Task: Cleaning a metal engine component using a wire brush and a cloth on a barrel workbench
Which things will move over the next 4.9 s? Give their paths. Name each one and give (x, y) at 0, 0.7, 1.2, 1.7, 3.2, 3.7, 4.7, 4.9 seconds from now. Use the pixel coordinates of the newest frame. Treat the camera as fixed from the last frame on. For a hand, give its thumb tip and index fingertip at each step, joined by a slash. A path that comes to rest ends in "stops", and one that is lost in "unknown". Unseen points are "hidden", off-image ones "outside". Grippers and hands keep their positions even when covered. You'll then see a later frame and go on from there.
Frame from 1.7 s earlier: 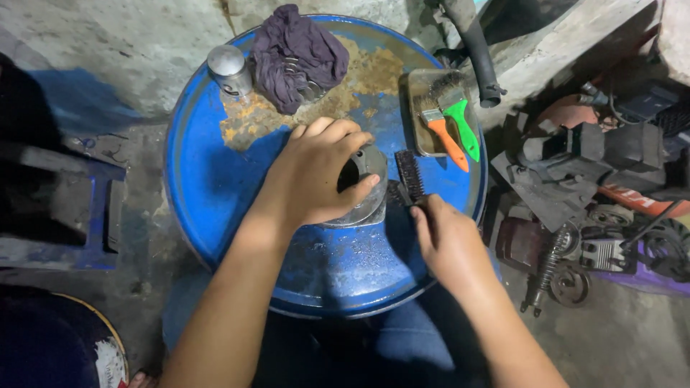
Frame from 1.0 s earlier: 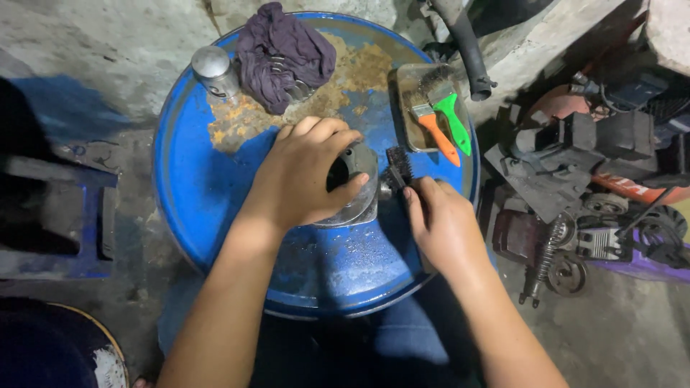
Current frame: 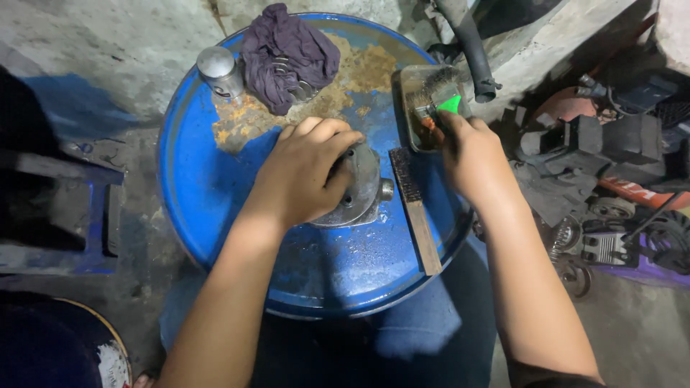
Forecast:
wooden-handled wire brush: (415, 211) (415, 211) (431, 219) (458, 212) (451, 264) (435, 258) (436, 216) (418, 173)
left hand: (346, 171)/(357, 144) (363, 185)/(357, 142) (363, 190)/(359, 142) (365, 192)/(358, 142) (377, 204)/(345, 131) stops
right hand: (445, 140)/(441, 116) (410, 239)/(438, 215) (417, 243)/(444, 230) (448, 240)/(461, 225) (431, 251)/(425, 214) (420, 256)/(433, 209) (445, 167)/(450, 164) (437, 115)/(437, 122)

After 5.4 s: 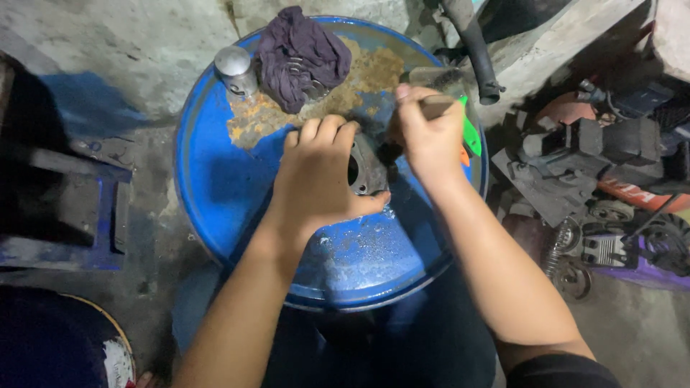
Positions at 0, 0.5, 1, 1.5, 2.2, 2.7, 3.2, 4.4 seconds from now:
wooden-handled wire brush: (403, 138) (410, 145) (402, 146) (410, 147) (406, 149) (416, 166) (406, 164) (459, 155)
right hand: (402, 87)/(408, 128) (414, 92)/(413, 141) (401, 102)/(402, 147) (417, 100)/(415, 111) (404, 113)/(400, 130) (419, 132)/(418, 168) (397, 139)/(406, 168) (538, 136)/(483, 121)

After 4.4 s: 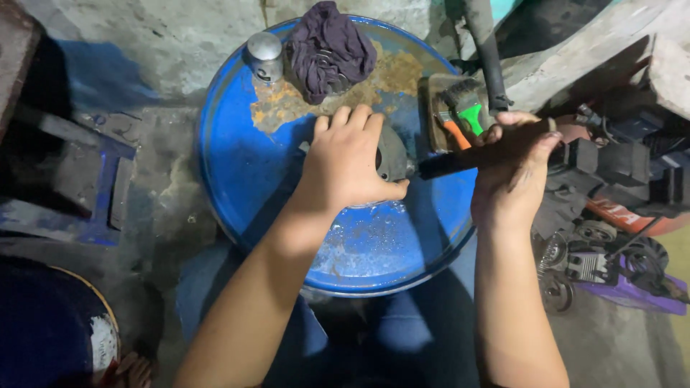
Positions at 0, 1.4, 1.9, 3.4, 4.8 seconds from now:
wooden-handled wire brush: (483, 152) (441, 154) (439, 142) (429, 129) (447, 166)
right hand: (561, 138)/(508, 123) (480, 112)/(462, 128) (493, 69)/(465, 97) (463, 26)/(436, 52) (508, 159)/(472, 157)

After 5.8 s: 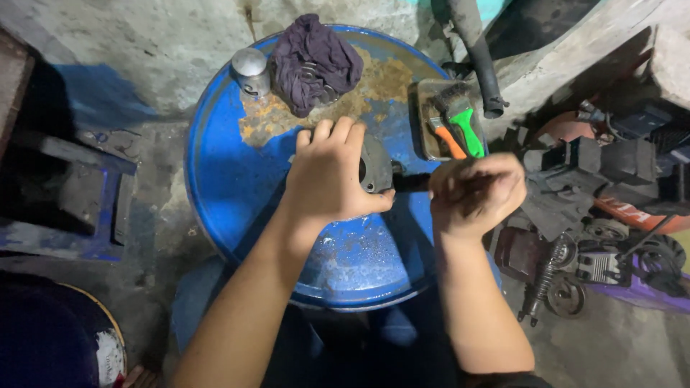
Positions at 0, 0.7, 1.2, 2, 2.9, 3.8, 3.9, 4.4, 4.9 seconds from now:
wooden-handled wire brush: (437, 182) (413, 162) (415, 150) (407, 164) (405, 169) (409, 161) (408, 162) (412, 159) (410, 146)
left hand: (386, 192)/(362, 132) (395, 195)/(361, 144) (390, 194)/(362, 137) (389, 196)/(360, 148) (389, 195)/(360, 146) (395, 190)/(363, 135) stops
right hand: (516, 177)/(468, 173) (442, 79)/(426, 112) (444, 53)/(427, 92) (428, 70)/(426, 109) (423, 83)/(413, 104) (426, 79)/(422, 101) (428, 85)/(424, 112) (441, 79)/(428, 107) (412, 48)/(410, 79)

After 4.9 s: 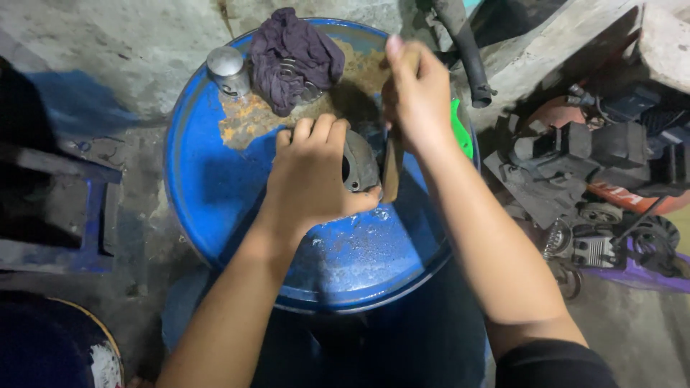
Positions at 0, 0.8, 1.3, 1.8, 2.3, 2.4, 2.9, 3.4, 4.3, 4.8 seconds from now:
wooden-handled wire brush: (396, 140) (386, 162) (387, 169) (387, 170) (389, 165) (392, 151) (395, 138) (394, 138) (392, 155) (391, 157)
right hand: (391, 37)/(392, 70) (372, 71)/(379, 99) (382, 81)/(386, 105) (384, 90)/(380, 107) (385, 80)/(387, 101) (391, 59)/(387, 85) (396, 41)/(394, 72) (390, 37)/(387, 70) (385, 66)/(385, 92) (396, 70)/(395, 94)

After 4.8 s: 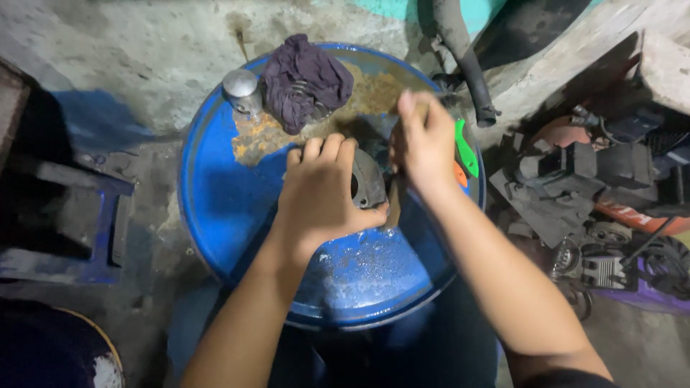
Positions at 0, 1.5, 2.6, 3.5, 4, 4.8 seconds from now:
wooden-handled wire brush: (399, 176) (407, 159) (484, 211) (460, 228) (449, 229) (446, 241)
right hand: (403, 93)/(402, 115) (435, 64)/(419, 87) (575, 204)/(514, 209) (520, 203)/(480, 214) (481, 198)/(452, 213) (501, 273)/(464, 268)

